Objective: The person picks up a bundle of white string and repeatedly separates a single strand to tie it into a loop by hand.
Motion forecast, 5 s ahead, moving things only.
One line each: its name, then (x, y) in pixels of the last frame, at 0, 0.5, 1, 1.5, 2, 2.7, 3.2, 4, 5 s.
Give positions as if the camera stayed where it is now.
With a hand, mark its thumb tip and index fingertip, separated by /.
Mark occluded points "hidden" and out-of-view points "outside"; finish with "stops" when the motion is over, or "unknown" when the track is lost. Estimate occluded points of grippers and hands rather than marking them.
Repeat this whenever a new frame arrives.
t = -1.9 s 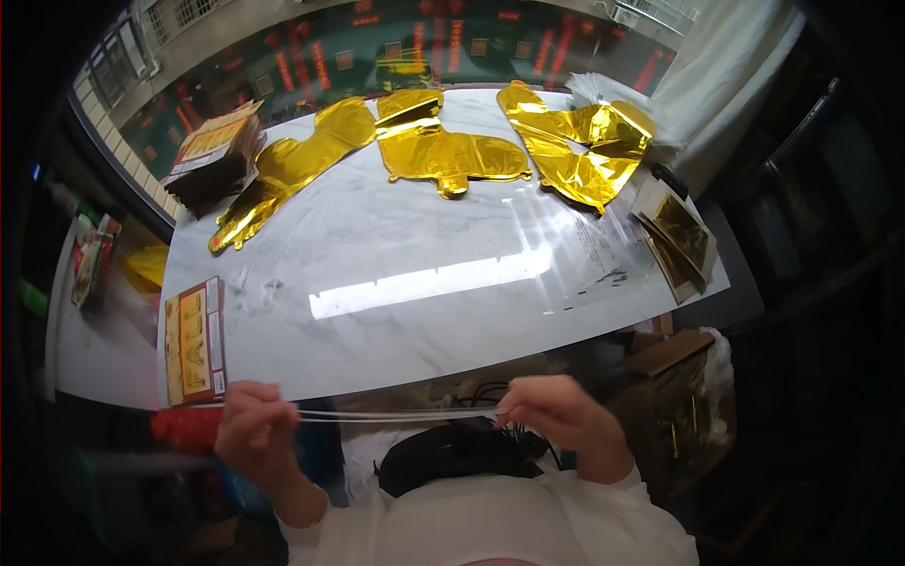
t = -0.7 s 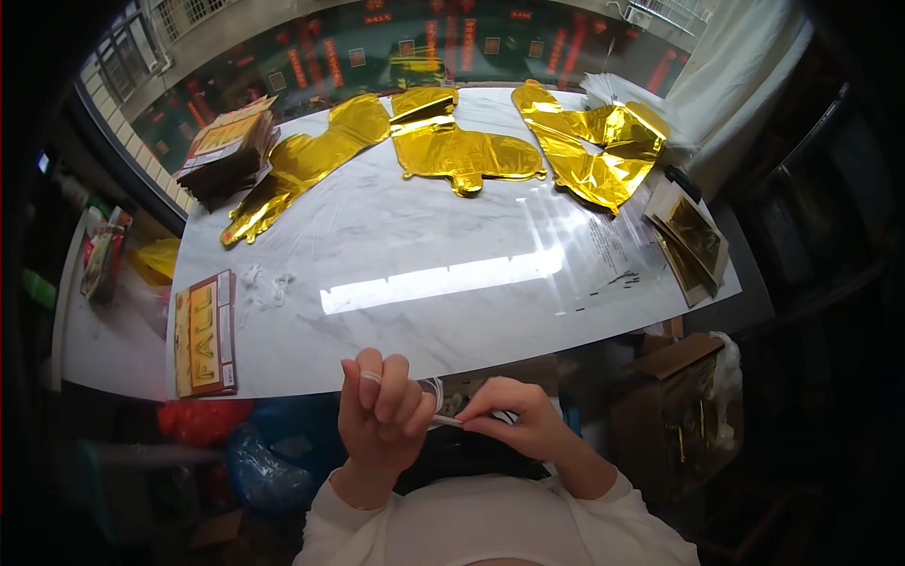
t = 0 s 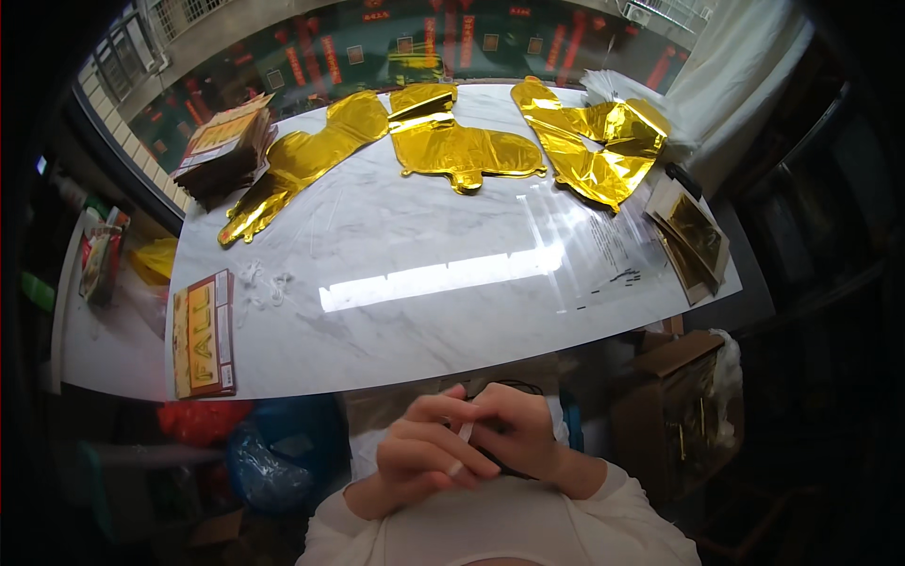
white string strand: (464, 436) (468, 424) (472, 413) (426, 393) hidden hidden (253, 318) stops
white string strand: hidden hidden hidden hidden hidden hidden hidden (430, 420) (545, 392)
left hand: (444, 486)/(470, 473) (491, 435)/(494, 377) (469, 413)/(489, 418) (421, 374)/(441, 363) (247, 329)/(256, 326) (261, 343)/(255, 315) (377, 430)/(381, 419) (398, 427)/(398, 421) (375, 418)/(381, 404)
right hand: (464, 424)/(462, 398) (474, 449)/(471, 445) (482, 422)/(481, 412) (452, 424)/(439, 410) outside (545, 457)/(544, 450) (521, 428)/(523, 427) (477, 443)/(470, 430) (755, 338)/(747, 334)

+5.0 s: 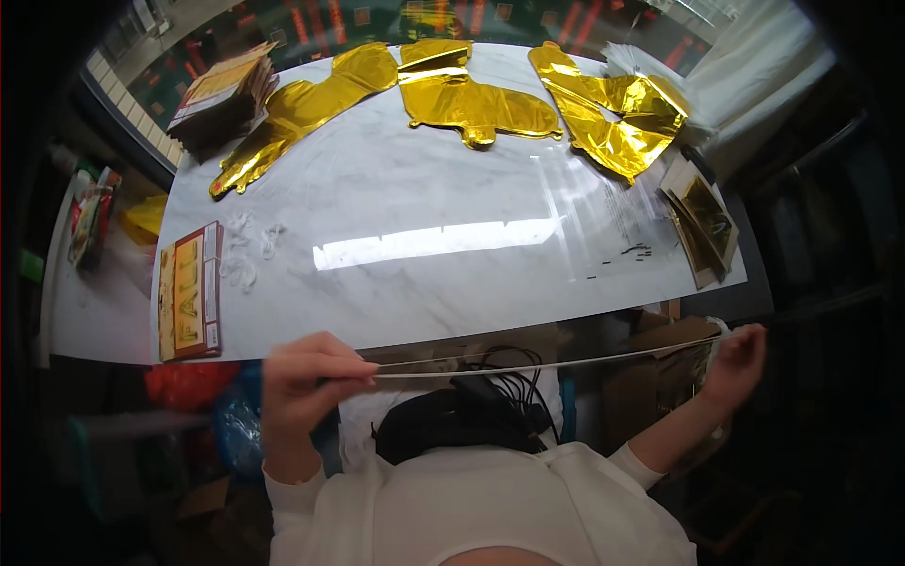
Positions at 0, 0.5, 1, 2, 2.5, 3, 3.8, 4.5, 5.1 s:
white string strand: (552, 365) (502, 366) (444, 365) (444, 374) (453, 387) (442, 402) (467, 405) (422, 354) (452, 398)
left hand: (367, 385)/(376, 370) (427, 424)/(429, 407) (367, 418)/(354, 353) (460, 401)/(460, 396) (457, 400)/(438, 398) (418, 397)/(422, 410) (438, 389)/(472, 394) (406, 337)/(431, 343) (445, 379)/(479, 372)
right hand: (761, 333)/(754, 328) (456, 464)/(435, 440) (558, 375)/(554, 369) (455, 417)/(448, 392) (462, 396)/(450, 371) (457, 414)/(456, 400) (470, 401)/(469, 386) (438, 403)/(435, 392) (459, 394)/(465, 377)

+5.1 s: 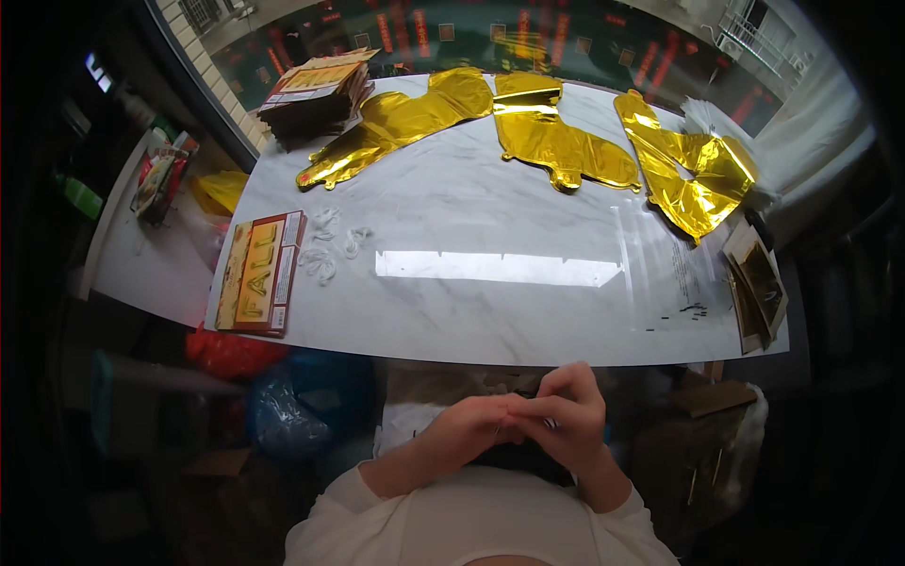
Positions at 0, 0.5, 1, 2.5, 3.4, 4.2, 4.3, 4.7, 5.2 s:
white string strand: (506, 419) (455, 351) hidden hidden hidden hidden hidden hidden hidden
white string strand: hidden hidden hidden (559, 429) hidden (550, 427) (537, 402) (487, 372) (503, 399)
left hand: (503, 401)/(534, 400) (442, 349)/(455, 361) (370, 233)/(379, 215) (546, 426)/(546, 422) (549, 452)/(566, 437) (527, 432)/(519, 436) (501, 394)/(497, 413) (435, 335)/(461, 370) (488, 399)/(485, 426)
right hand: (514, 416)/(524, 401) (522, 440)/(534, 412) (570, 393)/(574, 387) (584, 435)/(579, 429) (567, 451)/(563, 401) (572, 437)/(577, 426) (577, 427)/(581, 412) (520, 404)/(542, 359) (515, 397)/(522, 384)

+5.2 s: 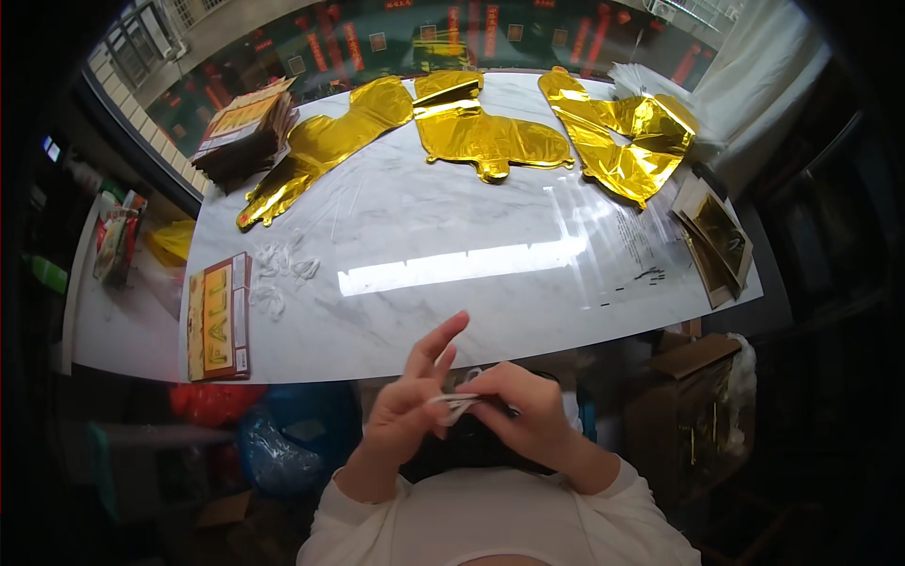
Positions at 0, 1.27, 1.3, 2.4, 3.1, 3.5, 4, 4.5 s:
white string strand: (454, 405) (321, 312) (319, 310) (282, 314) stops
white string strand: hidden hidden hidden (385, 426) (595, 417) (530, 376) (427, 391) (450, 400)
left hand: (436, 408)/(443, 434) (328, 324)/(336, 306) (310, 313)/(312, 294) (392, 418)/(407, 412) (459, 438)/(482, 425) (430, 408)/(446, 403) (281, 374)/(286, 368) (503, 451)/(519, 378)
right hand: (471, 399)/(474, 385) (501, 401)/(496, 390) (510, 396)/(507, 384) (476, 375)/(461, 381) (761, 408)/(727, 419) (638, 350)/(640, 342) (565, 393)/(556, 398) (504, 464)/(484, 455)

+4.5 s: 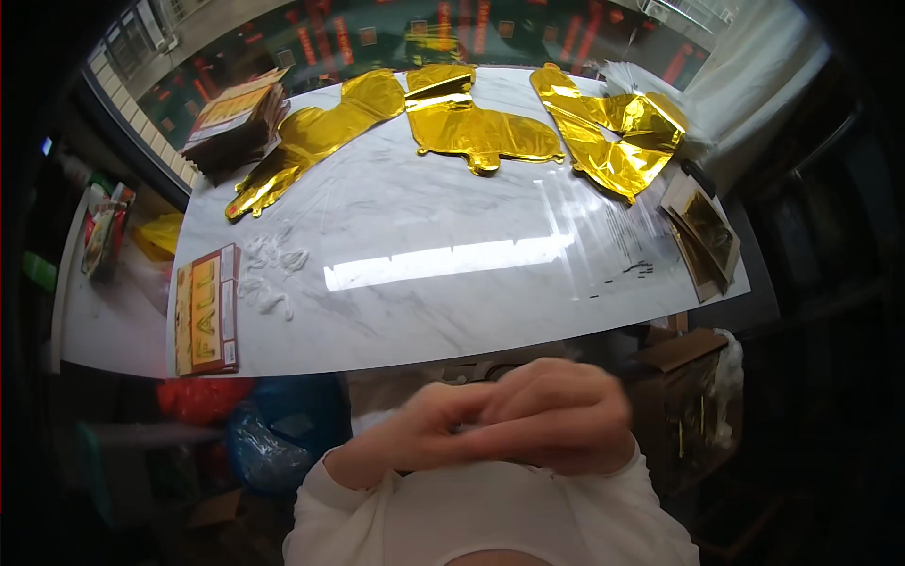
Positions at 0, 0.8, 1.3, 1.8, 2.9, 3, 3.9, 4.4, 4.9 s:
white string strand: (444, 386) (477, 399) (449, 389) (424, 380) (413, 376) hidden hidden hidden hidden
left hand: (497, 439)/(512, 366) (468, 403)/(464, 425) (443, 406)/(458, 333) (413, 352)/(436, 370) (394, 381)/(412, 371) (321, 327)/(335, 311) (287, 318)/(287, 303) (430, 402)/(442, 386) (422, 384)/(426, 370)
right hand: (500, 450)/(480, 440) (459, 393)/(466, 347) (461, 418)/(457, 408) (443, 412)/(424, 408) (495, 422)/(483, 383) (524, 400)/(523, 374) (492, 340)/(493, 315) (472, 348)/(471, 322) (470, 347)/(468, 328)

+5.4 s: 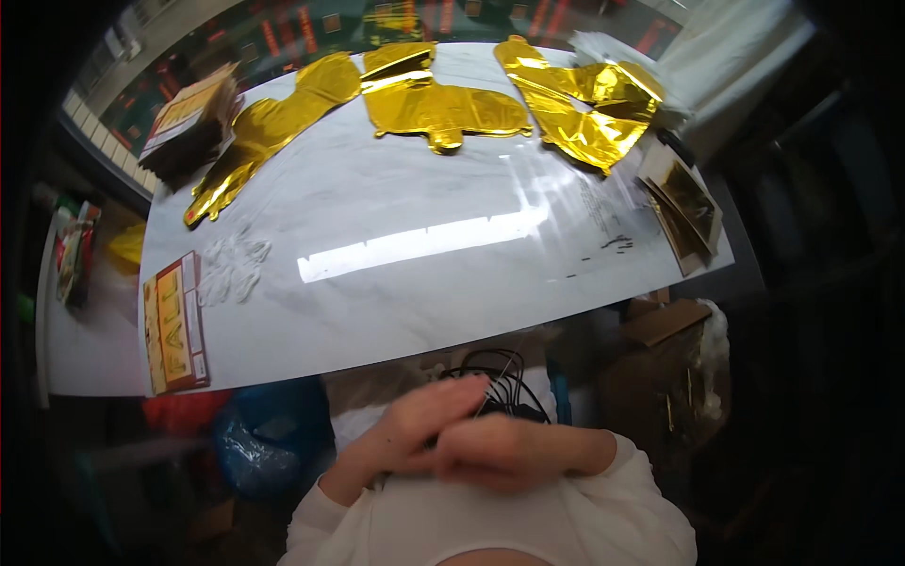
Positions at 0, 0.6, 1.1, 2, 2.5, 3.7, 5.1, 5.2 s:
white string strand: hidden (551, 368) (379, 400) (430, 388) (438, 430) (415, 392) hidden hidden
left hand: (465, 446)/(480, 396) (364, 394)/(373, 377) (271, 378)/(267, 381) (305, 369)/(332, 397) (404, 433)/(423, 444) (398, 374)/(421, 381) (368, 384)/(372, 376) (368, 382)/(371, 374)
right hand: (453, 479)/(448, 478) (725, 325)/(726, 318) (497, 405)/(494, 405) (530, 392)/(532, 385) (412, 436)/(406, 360) (428, 422)/(409, 420) (479, 356)/(476, 336) (480, 356)/(476, 337)

